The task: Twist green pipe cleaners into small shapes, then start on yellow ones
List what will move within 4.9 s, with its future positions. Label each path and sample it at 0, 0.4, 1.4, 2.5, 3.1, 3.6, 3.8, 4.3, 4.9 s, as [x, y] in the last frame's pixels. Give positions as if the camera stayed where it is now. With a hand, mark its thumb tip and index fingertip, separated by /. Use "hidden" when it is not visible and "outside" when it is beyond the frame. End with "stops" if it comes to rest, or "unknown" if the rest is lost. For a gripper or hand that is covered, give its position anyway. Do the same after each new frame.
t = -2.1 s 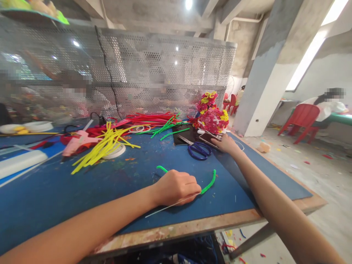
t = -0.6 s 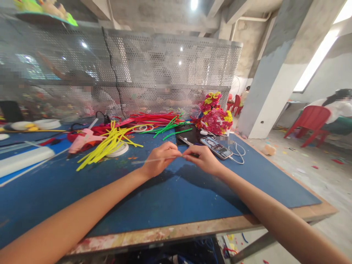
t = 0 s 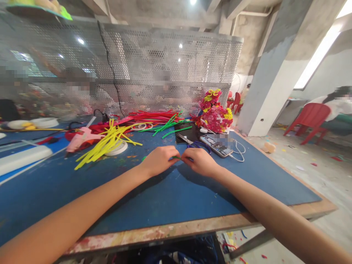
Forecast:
green pipe cleaner: [176, 157] [183, 150] [176, 161] [182, 149] [178, 156] [184, 152] [183, 154] [183, 155] [184, 166]
thin silver wire: [158, 145] [160, 138] hidden hidden hidden [162, 144] [163, 149] [165, 161] [168, 176]
left hand: [178, 158]/[178, 160] [181, 151]/[181, 153] [178, 164]/[176, 164] [182, 152]/[181, 152] [182, 157]/[179, 158] [184, 155]/[182, 161] [183, 155]/[180, 159] [182, 156]/[181, 158] [183, 165]/[181, 167]
right hand: [184, 159]/[182, 162] [183, 150]/[185, 153] [181, 165]/[183, 167] [183, 150]/[184, 152] [188, 158]/[186, 161] [185, 150]/[184, 152] [186, 154]/[187, 156] [188, 156]/[187, 159] [186, 169]/[188, 170]

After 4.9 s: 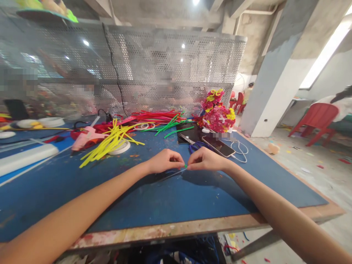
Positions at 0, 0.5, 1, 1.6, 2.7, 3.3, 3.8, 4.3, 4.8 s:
green pipe cleaner: [185, 166] [184, 155] [185, 165] [186, 151] [184, 158] [185, 153] [188, 147] [186, 159] [187, 154]
thin silver wire: [169, 176] [168, 174] [167, 173] [169, 147] hidden hidden [178, 140] [177, 148] [177, 157]
left hand: [185, 165]/[183, 167] [184, 158]/[182, 159] [183, 164]/[180, 167] [186, 154]/[184, 159] [182, 154]/[181, 158] [184, 152]/[183, 156] [186, 152]/[184, 158] [183, 154]/[180, 158] [182, 150]/[179, 154]
right hand: [188, 169]/[190, 171] [187, 154]/[188, 158] [189, 168]/[191, 169] [189, 150]/[189, 153] [190, 159]/[187, 162] [188, 153]/[188, 156] [192, 145]/[191, 149] [191, 161]/[191, 164] [193, 157]/[195, 161]

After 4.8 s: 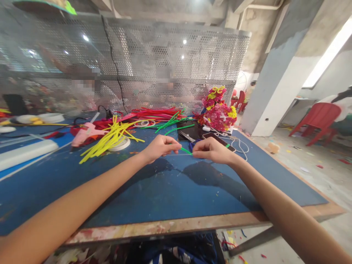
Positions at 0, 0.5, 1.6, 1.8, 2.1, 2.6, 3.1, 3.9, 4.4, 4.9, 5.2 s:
thin silver wire: [177, 155] [174, 151] [178, 162] [179, 165] [177, 138] [180, 146] [183, 154] [178, 138] hidden hidden hidden
left hand: [183, 147]/[180, 151] [185, 151]/[184, 155] [187, 153]/[184, 157] [186, 152]/[182, 157] [186, 150]/[183, 155] [184, 148]/[180, 153] [182, 148]/[179, 152] [185, 150]/[183, 154] [185, 152]/[180, 156] [184, 151]/[179, 154] [183, 154]/[179, 157]
right hand: [194, 155]/[196, 159] [191, 151]/[191, 156] [191, 149]/[191, 154] [192, 161]/[194, 164] [193, 143]/[191, 147] [194, 147]/[193, 151] [196, 154]/[195, 157] [190, 144]/[189, 149] [191, 147]/[191, 150] [192, 149]/[191, 152] [190, 157]/[190, 161]

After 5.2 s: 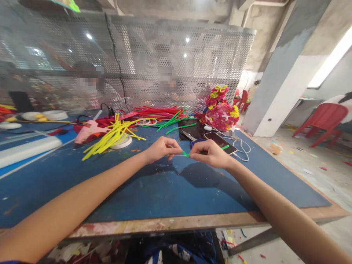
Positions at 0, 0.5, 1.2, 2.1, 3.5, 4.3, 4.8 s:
green pipe cleaner: [188, 155] [216, 149] [194, 145] [211, 141] [198, 161] [187, 138] [204, 144]
left hand: [185, 153]/[180, 156] [186, 156]/[186, 155] [179, 151]/[178, 156] [200, 151]/[201, 160] [202, 154]/[204, 163] [181, 143]/[180, 150] [170, 145]/[169, 152]
right hand: [191, 156]/[191, 159] [188, 156]/[186, 157] [208, 140]/[214, 144] [230, 122]/[221, 132] [203, 131]/[206, 136] [187, 137]/[186, 130] [177, 148]/[174, 149]

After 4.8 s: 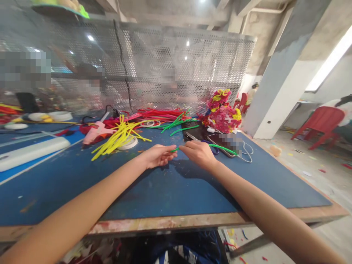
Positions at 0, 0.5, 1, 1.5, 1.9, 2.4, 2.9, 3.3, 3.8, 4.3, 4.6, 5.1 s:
green pipe cleaner: [210, 145] [210, 145] [210, 145] [181, 151] [212, 146] [211, 141] [214, 139] [202, 144] [213, 139] [213, 137] [183, 148] [201, 145]
left hand: [177, 146]/[176, 153] [175, 149]/[173, 154] [177, 150]/[174, 155] [179, 152]/[180, 152] [181, 153]/[177, 155] [180, 154]/[176, 161] [179, 150]/[179, 151] [180, 145]/[181, 146] [178, 149]/[176, 151] [178, 147]/[177, 150] [176, 151]/[181, 149] [175, 145]/[174, 147]
right hand: [184, 150]/[180, 151] [183, 153]/[179, 153] [183, 153]/[180, 153] [182, 152]/[182, 154] [184, 152]/[181, 154] [182, 153]/[184, 155] [185, 148]/[183, 149] [186, 144]/[185, 145] [185, 147]/[183, 149] [184, 148]/[182, 149] [184, 147]/[184, 149] [183, 146]/[181, 147]

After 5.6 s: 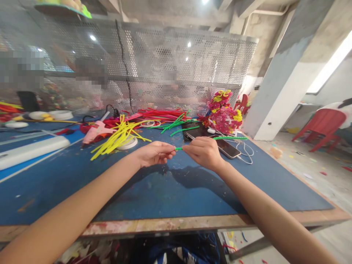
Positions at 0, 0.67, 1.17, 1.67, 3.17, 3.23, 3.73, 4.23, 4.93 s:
green pipe cleaner: [215, 139] [193, 136] [166, 103] [171, 117] [193, 141] [193, 139] [193, 143] [182, 133] [203, 149]
blue-handled scissors: [193, 137] [196, 142] [198, 144] hidden [191, 155] [191, 155] [191, 158] [197, 141] [195, 149]
left hand: [177, 148]/[175, 151] [171, 142]/[170, 145] [161, 137]/[161, 135] [153, 130]/[154, 129] [169, 138]/[163, 133] [170, 138]/[163, 134] [170, 139]/[164, 135] [152, 126]/[147, 125] [182, 153]/[180, 145]
right hand: [185, 150]/[182, 150] [194, 139]/[193, 134] [204, 151]/[206, 149] unknown

